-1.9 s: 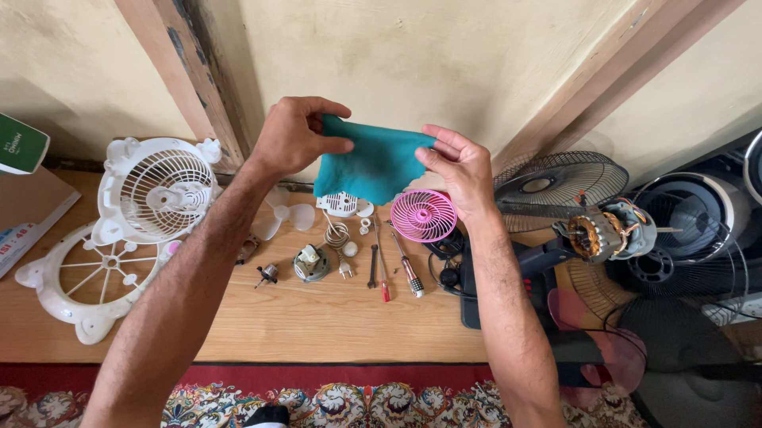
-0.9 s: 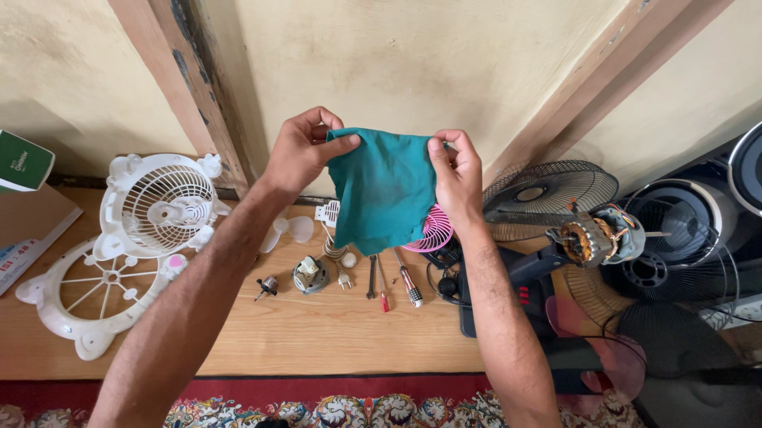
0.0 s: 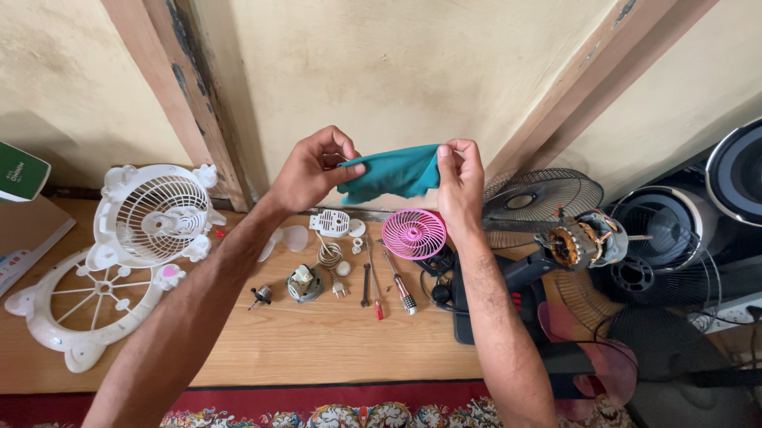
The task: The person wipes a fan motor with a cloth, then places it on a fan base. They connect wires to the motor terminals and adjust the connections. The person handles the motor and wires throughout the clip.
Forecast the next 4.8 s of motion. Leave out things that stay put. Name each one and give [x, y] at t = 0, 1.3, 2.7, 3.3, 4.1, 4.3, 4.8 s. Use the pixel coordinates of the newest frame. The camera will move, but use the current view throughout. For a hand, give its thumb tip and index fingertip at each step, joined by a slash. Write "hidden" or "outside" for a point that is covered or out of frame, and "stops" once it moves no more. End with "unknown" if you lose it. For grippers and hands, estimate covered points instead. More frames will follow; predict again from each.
teal cloth: [391, 172] [372, 173] [368, 193] [377, 196] [374, 212] [378, 226] [363, 247]
left hand: [358, 171]/[349, 160] [372, 194]/[385, 143] [352, 181]/[364, 153] [376, 197]/[377, 175] [375, 202]/[375, 200] [355, 220]/[351, 215] [319, 292]/[305, 258]
right hand: [443, 145]/[442, 147] [370, 183]/[372, 175] [385, 198]/[373, 195] [388, 203]/[378, 186] [382, 213]/[376, 200] [377, 218]/[370, 213] [361, 233]/[349, 233]

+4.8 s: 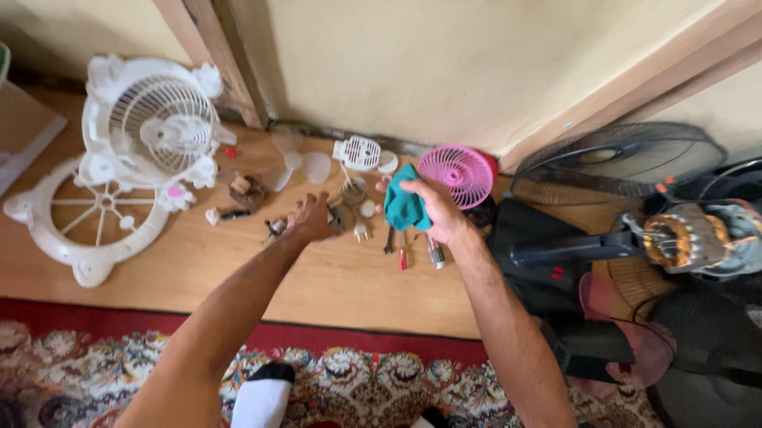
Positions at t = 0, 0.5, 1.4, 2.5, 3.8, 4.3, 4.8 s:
teal cloth: [405, 201] [383, 196] [467, 76] outside outside outside outside
grey metal motor housing with gearbox: [331, 219] [328, 216] [443, 115] hidden outside hidden outside
left hand: [340, 235]/[326, 193] [340, 220]/[326, 199] [442, 67]/[444, 77] [687, 93]/outside outside outside outside
right hand: [405, 183]/[389, 180] [380, 183]/[375, 183] [474, 69]/[478, 43] outside outside outside outside

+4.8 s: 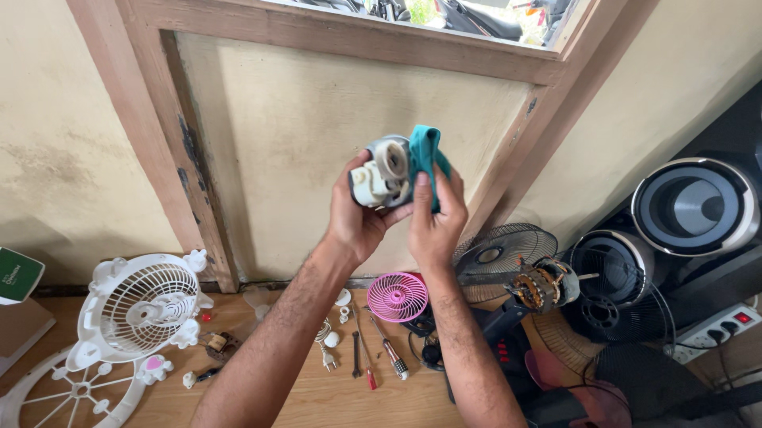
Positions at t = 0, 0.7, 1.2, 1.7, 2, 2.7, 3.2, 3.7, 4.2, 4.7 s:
teal cloth: [426, 162] [381, 192] [425, 176] [434, 183] [404, 199] [424, 198] [431, 189] [405, 192] [402, 207] [429, 207]
grey metal motor housing with gearbox: [385, 174] [363, 169] [387, 180] [399, 182] [391, 186] [388, 177] [383, 173] [373, 165] [371, 161] [387, 189]
left hand: [359, 157]/[393, 160] [337, 161]/[369, 161] [362, 160]/[393, 164] [357, 153]/[405, 187] [376, 155]/[398, 177] [408, 175]/[354, 142] [373, 158]/[350, 140] [369, 158]/[348, 149] [340, 147]/[354, 157] [356, 156]/[388, 174]
right hand: [421, 178]/[423, 156] [372, 208]/[377, 196] [423, 174]/[402, 176] [421, 185]/[417, 187] [393, 209]/[399, 209] [415, 190]/[408, 188] [429, 188]/[446, 157] [399, 201]/[407, 174] [401, 204]/[401, 182] [437, 184]/[420, 177]

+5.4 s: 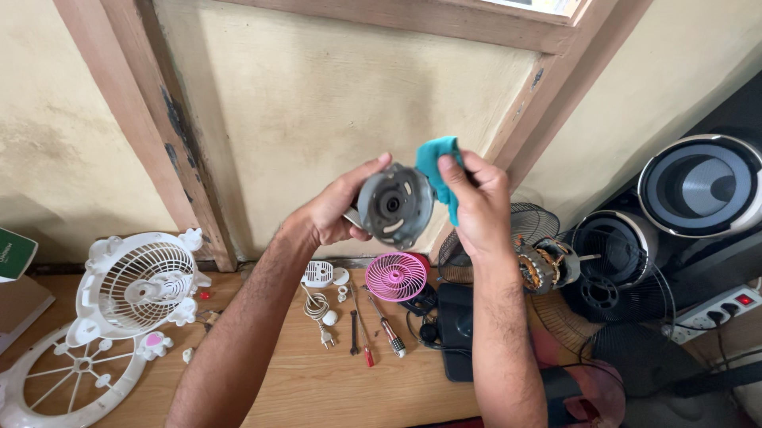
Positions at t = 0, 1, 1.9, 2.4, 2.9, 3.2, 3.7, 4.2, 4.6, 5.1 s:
teal cloth: [439, 170] [407, 184] [404, 219] [392, 215] [397, 187] [400, 193] [408, 208] [379, 239] [409, 172] [385, 190]
grey metal motor housing with gearbox: [392, 204] [384, 190] [382, 189] [374, 189] [378, 193] [378, 195] [369, 207] [371, 216] [371, 204] [380, 221]
left hand: [384, 152]/[401, 195] [374, 152]/[387, 174] [373, 161]/[372, 171] [356, 160]/[376, 168] [364, 163]/[375, 175] [366, 162]/[372, 176] [355, 168]/[384, 178] [356, 178]/[377, 199] [349, 164]/[379, 196] [374, 187]/[387, 214]
right hand: [443, 157]/[431, 151] [403, 201]/[405, 197] [401, 187]/[390, 181] [403, 201]/[395, 194] [396, 203]/[397, 192] [394, 214]/[398, 215] [417, 191]/[413, 180] [381, 240]/[372, 232] [421, 177]/[420, 164] [398, 200]/[399, 187]

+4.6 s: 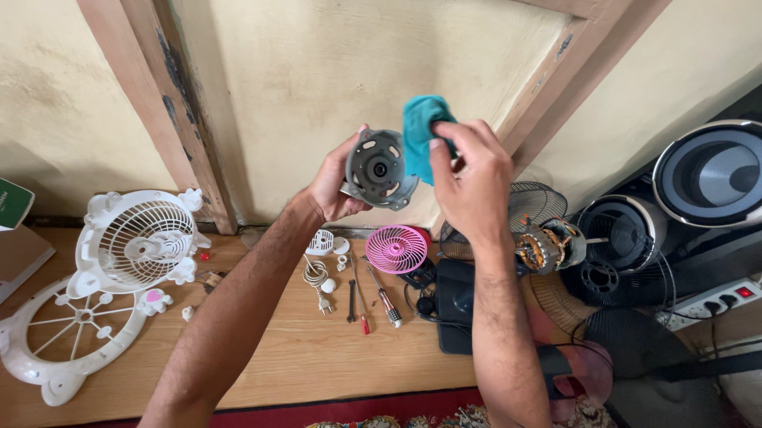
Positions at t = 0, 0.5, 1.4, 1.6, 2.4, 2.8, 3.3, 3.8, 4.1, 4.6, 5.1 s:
teal cloth: [424, 134] [395, 154] [417, 148] [411, 150] [398, 180] [419, 184] [419, 203] [418, 204] [416, 207] [370, 221] [327, 278]
grey metal motor housing with gearbox: [380, 169] [388, 188] [385, 171] [382, 161] [378, 154] [378, 148] [402, 152] [399, 152] [393, 156] [331, 178] [283, 208]
left hand: [358, 124]/[388, 161] [383, 151]/[396, 181] [382, 131]/[390, 168] [370, 122]/[384, 144] [365, 125]/[369, 138] [372, 122]/[364, 119] [410, 178]/[396, 123] [408, 179]/[394, 121] [404, 196]/[388, 123] [340, 207]/[320, 150] [292, 237]/[273, 186]
right hand: [436, 140]/[436, 126] [408, 166]/[410, 151] [414, 168]/[401, 150] [409, 182]/[401, 156] [405, 164]/[395, 146] [427, 167]/[416, 163] [435, 155]/[423, 159] [437, 156]/[427, 167] [426, 158]/[415, 166] [384, 196]/[375, 195] [325, 270]/[324, 262]

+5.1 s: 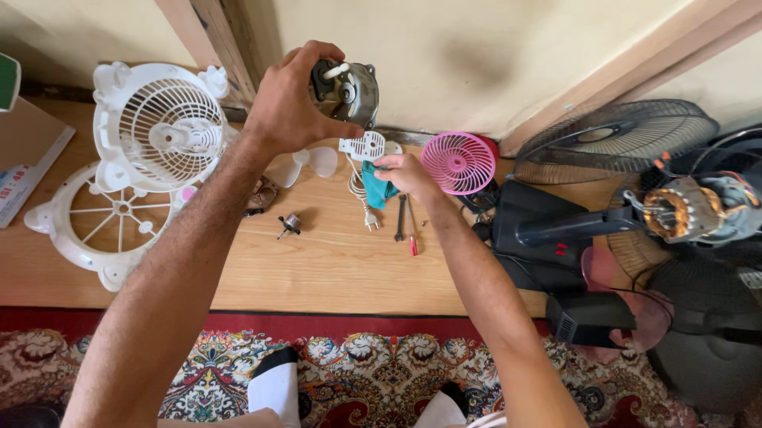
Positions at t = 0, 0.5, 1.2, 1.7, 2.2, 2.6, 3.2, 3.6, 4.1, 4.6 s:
teal cloth: [377, 184] [353, 203] stops
grey metal motor housing with gearbox: [348, 93] [312, 100] [340, 95] [421, 102] [517, 136] [602, 169] [663, 176] [660, 182] [658, 187] [669, 191]
left hand: [357, 137]/[337, 57] [328, 138]/[300, 68] [356, 137]/[331, 60] [430, 148]/[414, 65] [519, 188]/[515, 102] [602, 216]/[604, 131] [666, 231]/[659, 139] [660, 226]/[671, 151] [658, 226]/[663, 158] [662, 230]/[673, 163]
right hand: [376, 174]/[374, 164] [353, 198]/[350, 187] [366, 169]/[366, 160] [468, 132]/[465, 120] [675, 183]/[692, 145] [687, 256]/[685, 174] [690, 245]/[685, 170] [697, 237]/[706, 162] [702, 239]/[718, 163] [706, 242]/[722, 169]

